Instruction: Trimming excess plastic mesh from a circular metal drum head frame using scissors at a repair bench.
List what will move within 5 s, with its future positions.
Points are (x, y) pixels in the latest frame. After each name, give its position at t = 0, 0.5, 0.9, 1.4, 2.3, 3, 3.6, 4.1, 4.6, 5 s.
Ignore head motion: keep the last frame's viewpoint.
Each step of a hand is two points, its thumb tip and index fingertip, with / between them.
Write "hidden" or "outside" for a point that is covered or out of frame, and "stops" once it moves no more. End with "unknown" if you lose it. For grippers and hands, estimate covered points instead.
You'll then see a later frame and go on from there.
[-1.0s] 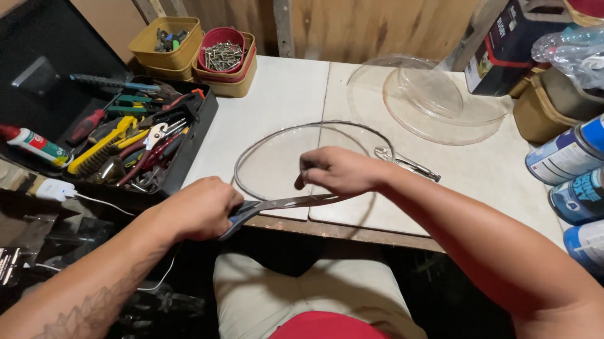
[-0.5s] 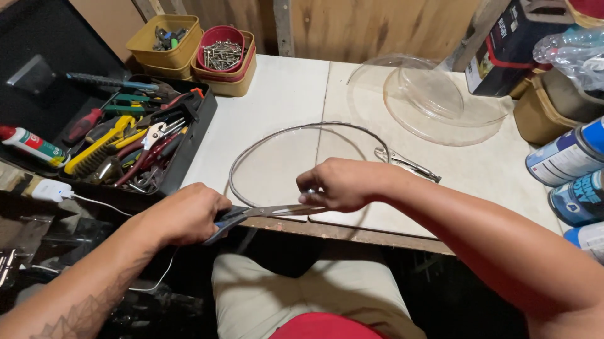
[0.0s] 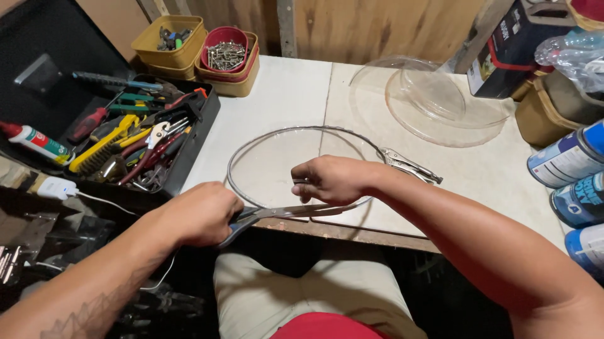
large scissors with blue-gray handles: (262, 213) (262, 215) (259, 207) (253, 212) (255, 209) (248, 201) (261, 195) (256, 195) (262, 218) (262, 213)
circular metal drum head frame with clear plastic: (308, 170) (309, 170) (315, 165) (308, 167) (303, 169) (306, 162) (312, 157) (312, 159) (316, 177) (315, 169)
left hand: (229, 229)/(227, 223) (225, 227)/(225, 224) (224, 226)/(222, 218) (215, 229)/(215, 222) (216, 220)/(218, 218) (208, 210)/(207, 207) (232, 224)/(224, 208) (228, 218)/(220, 207) (226, 227)/(229, 217) (225, 226)/(227, 221)
right hand: (296, 190)/(298, 196) (291, 175)/(285, 185) (282, 166)/(285, 180) (285, 163)/(289, 167) (295, 189)/(303, 193) (296, 174)/(298, 184) (277, 172)/(278, 187) (273, 170)/(282, 188) (249, 139)/(272, 153) (371, 175)/(361, 170)

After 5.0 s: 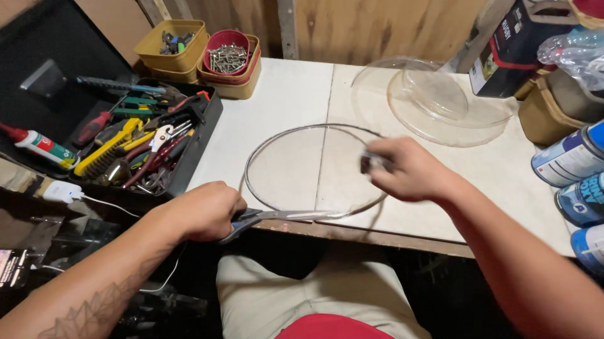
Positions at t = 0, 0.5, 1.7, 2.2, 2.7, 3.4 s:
large scissors with blue-gray handles: (266, 215) (276, 207) (278, 235) (281, 241) (280, 233) (283, 226)
circular metal drum head frame with clear plastic: (319, 170) (334, 166) (349, 182) (348, 182) (348, 172) (341, 169)
left hand: (230, 229)/(231, 223) (238, 228)/(238, 216) (241, 264)/(238, 258) (252, 280)/(231, 263) (245, 259)/(232, 258) (238, 254)/(235, 251)
right hand: (375, 176)/(364, 171) (379, 199)/(376, 187) (419, 202)/(416, 181) (410, 204)/(408, 181) (394, 199)/(391, 180) (375, 202)/(370, 185)

